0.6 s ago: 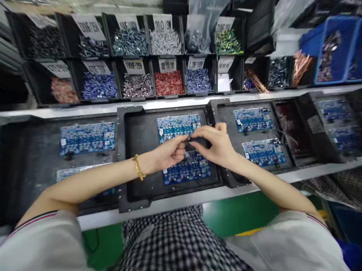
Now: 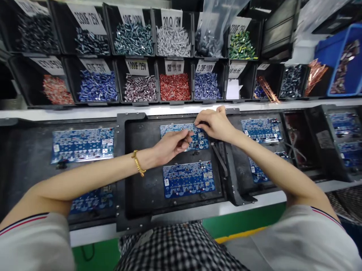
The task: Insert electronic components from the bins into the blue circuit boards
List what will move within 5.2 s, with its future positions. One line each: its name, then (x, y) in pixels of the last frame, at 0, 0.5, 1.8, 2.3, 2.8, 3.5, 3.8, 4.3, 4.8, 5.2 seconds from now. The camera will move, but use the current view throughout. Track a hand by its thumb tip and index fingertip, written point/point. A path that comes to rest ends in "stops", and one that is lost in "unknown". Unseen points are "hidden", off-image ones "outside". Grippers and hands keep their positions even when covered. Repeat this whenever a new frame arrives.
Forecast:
right hand: (201, 123)/(197, 126) (200, 125)/(197, 128) (196, 121)/(201, 122) (205, 82)/(204, 91) (191, 87)/(192, 90) (205, 120)/(204, 122) (204, 122)/(201, 125) (202, 121)/(202, 125) (203, 122)/(201, 126) (209, 152)/(204, 154)

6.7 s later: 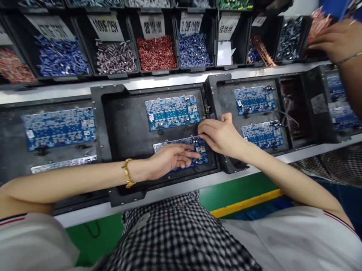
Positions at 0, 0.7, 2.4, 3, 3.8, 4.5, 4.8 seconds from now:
left hand: (187, 149)/(196, 150) (185, 139)/(190, 137) outside (175, 101)/(176, 116) (177, 118)/(182, 123) (179, 143)/(186, 144) (176, 129)/(182, 134)
right hand: (201, 134)/(200, 138) (201, 132)/(200, 135) (190, 91)/(191, 97) (174, 110)/(175, 114) (194, 98)/(194, 98) (206, 139)/(204, 139) (205, 139)/(204, 139)

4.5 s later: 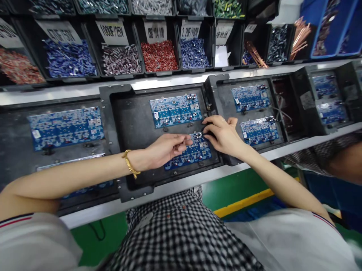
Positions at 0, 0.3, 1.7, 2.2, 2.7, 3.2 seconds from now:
left hand: (185, 138)/(191, 139) (181, 125)/(187, 130) unknown
right hand: (208, 134)/(206, 135) (207, 135)/(206, 135) (169, 158)/(170, 159) (165, 159)/(168, 160) (162, 162)/(166, 161) (178, 121)/(177, 123)

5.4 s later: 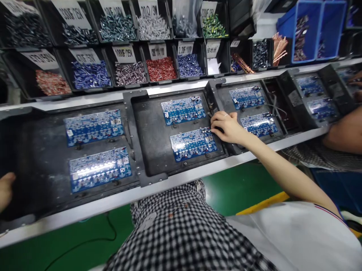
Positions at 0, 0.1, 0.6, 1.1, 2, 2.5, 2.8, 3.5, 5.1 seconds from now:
black tray with two blue circuit boards: (178, 132) (179, 132) (199, 126) (202, 126) stops
right hand: (212, 129)/(213, 132) (213, 129)/(214, 131) (229, 126)/(230, 130) (170, 137)/(159, 126) (154, 134)/(144, 128) (78, 102)/(89, 108) (70, 102)/(84, 107) (106, 110)/(111, 113) (116, 150)/(118, 152)

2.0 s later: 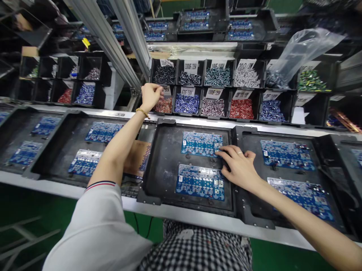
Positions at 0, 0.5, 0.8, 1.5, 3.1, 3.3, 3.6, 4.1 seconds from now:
left hand: (164, 87)/(164, 91) (202, 135)/(201, 141) (191, 138)/(190, 141) (187, 145)/(188, 147) (245, 92)/(244, 108) (240, 76)/(253, 93) (216, 128)/(218, 137) (210, 168)/(209, 181)
right hand: (226, 166)/(216, 155) (196, 129)/(196, 132) (189, 126)/(192, 130) (190, 130)/(192, 133) (189, 166)/(190, 169) (187, 167)/(190, 169) (209, 147)/(209, 146) (205, 171)/(207, 175)

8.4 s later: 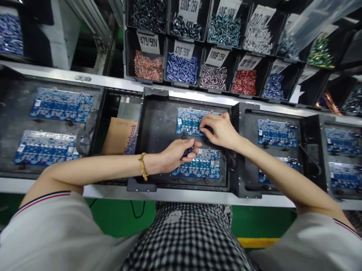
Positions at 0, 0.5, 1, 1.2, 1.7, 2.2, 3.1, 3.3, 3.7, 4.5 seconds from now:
handful of small blue capacitors: (188, 151) (189, 150) (191, 147) (190, 151) (192, 149) (172, 152) (168, 149) (168, 150) (167, 155) (171, 211)
left hand: (195, 140)/(201, 147) (198, 137)/(202, 146) (197, 133)/(203, 142) (198, 138)/(205, 143) (197, 139)/(202, 146) (178, 144)/(182, 146) (174, 141)/(180, 143) (173, 141)/(179, 144) (173, 140)/(178, 149) (183, 199)/(191, 196)
right hand: (204, 129)/(201, 130) (202, 127)/(200, 129) (207, 135)/(206, 137) (216, 130)/(213, 132) (216, 130)/(212, 133) (181, 125)/(179, 127) (181, 124)/(180, 125) (182, 124)/(181, 125) (173, 137)/(178, 138) (185, 170)/(185, 171)

